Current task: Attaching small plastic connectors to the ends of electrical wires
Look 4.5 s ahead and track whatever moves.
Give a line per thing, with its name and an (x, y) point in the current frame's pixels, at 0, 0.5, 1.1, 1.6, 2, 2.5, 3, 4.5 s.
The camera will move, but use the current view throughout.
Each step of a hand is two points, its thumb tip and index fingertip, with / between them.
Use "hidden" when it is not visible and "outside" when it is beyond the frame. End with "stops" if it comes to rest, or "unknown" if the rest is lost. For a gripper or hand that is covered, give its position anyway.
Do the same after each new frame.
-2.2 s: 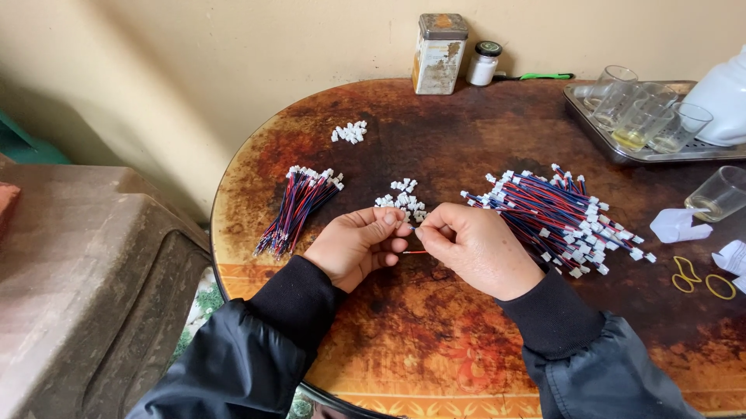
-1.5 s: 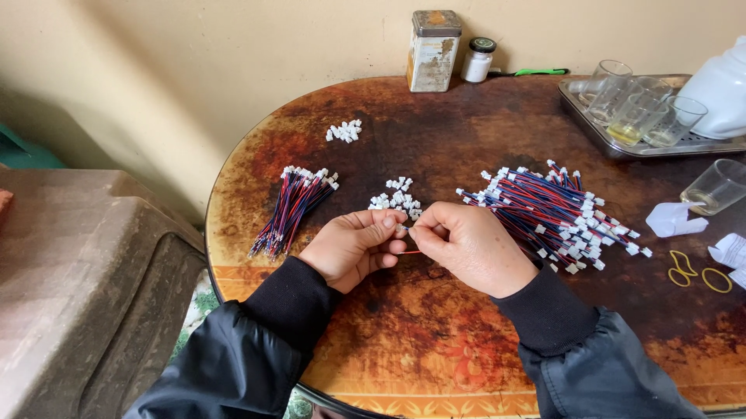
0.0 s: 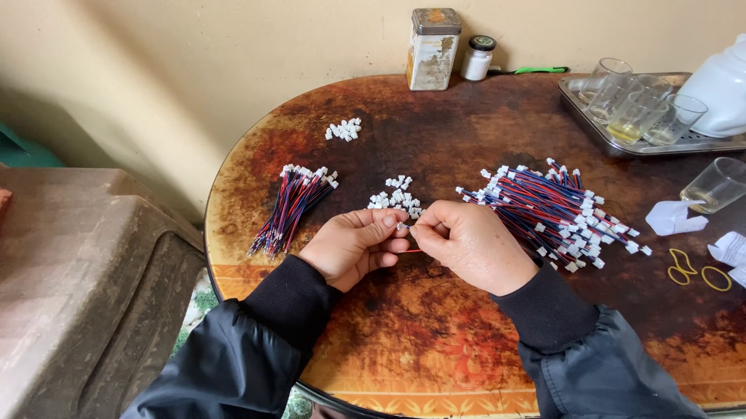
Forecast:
red and blue wire pair: (413, 249) (414, 251) (413, 251) (414, 248) (415, 246) (413, 242) (403, 226) (407, 225)

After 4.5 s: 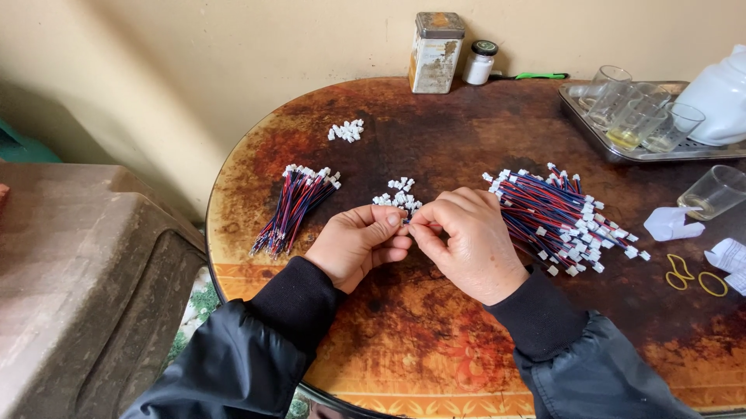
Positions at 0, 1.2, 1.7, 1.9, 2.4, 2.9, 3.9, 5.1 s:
red and blue wire pair: (413, 227) (495, 193) (525, 230) (525, 230) hidden hidden hidden hidden
small white plastic connector: (404, 221) (476, 187) (505, 221) (505, 221) hidden hidden hidden hidden
small bunch of red and blue wires with white ends: hidden hidden hidden hidden (354, 176) (415, 202) (438, 209) (419, 213)
left hand: (398, 215)/(404, 217) (356, 206)/(362, 188) (364, 190)/(359, 184) (359, 196)/(350, 177) (368, 175)/(371, 162) (438, 227)/(434, 192) (406, 220)/(410, 224) (406, 213)/(408, 220)
right hand: (414, 226)/(421, 229) (469, 197)/(472, 194) (549, 206)/(552, 200) (513, 207)/(519, 198) (455, 199)/(451, 190) (434, 199)/(428, 203) (473, 185)/(477, 165) (434, 213)/(429, 219)

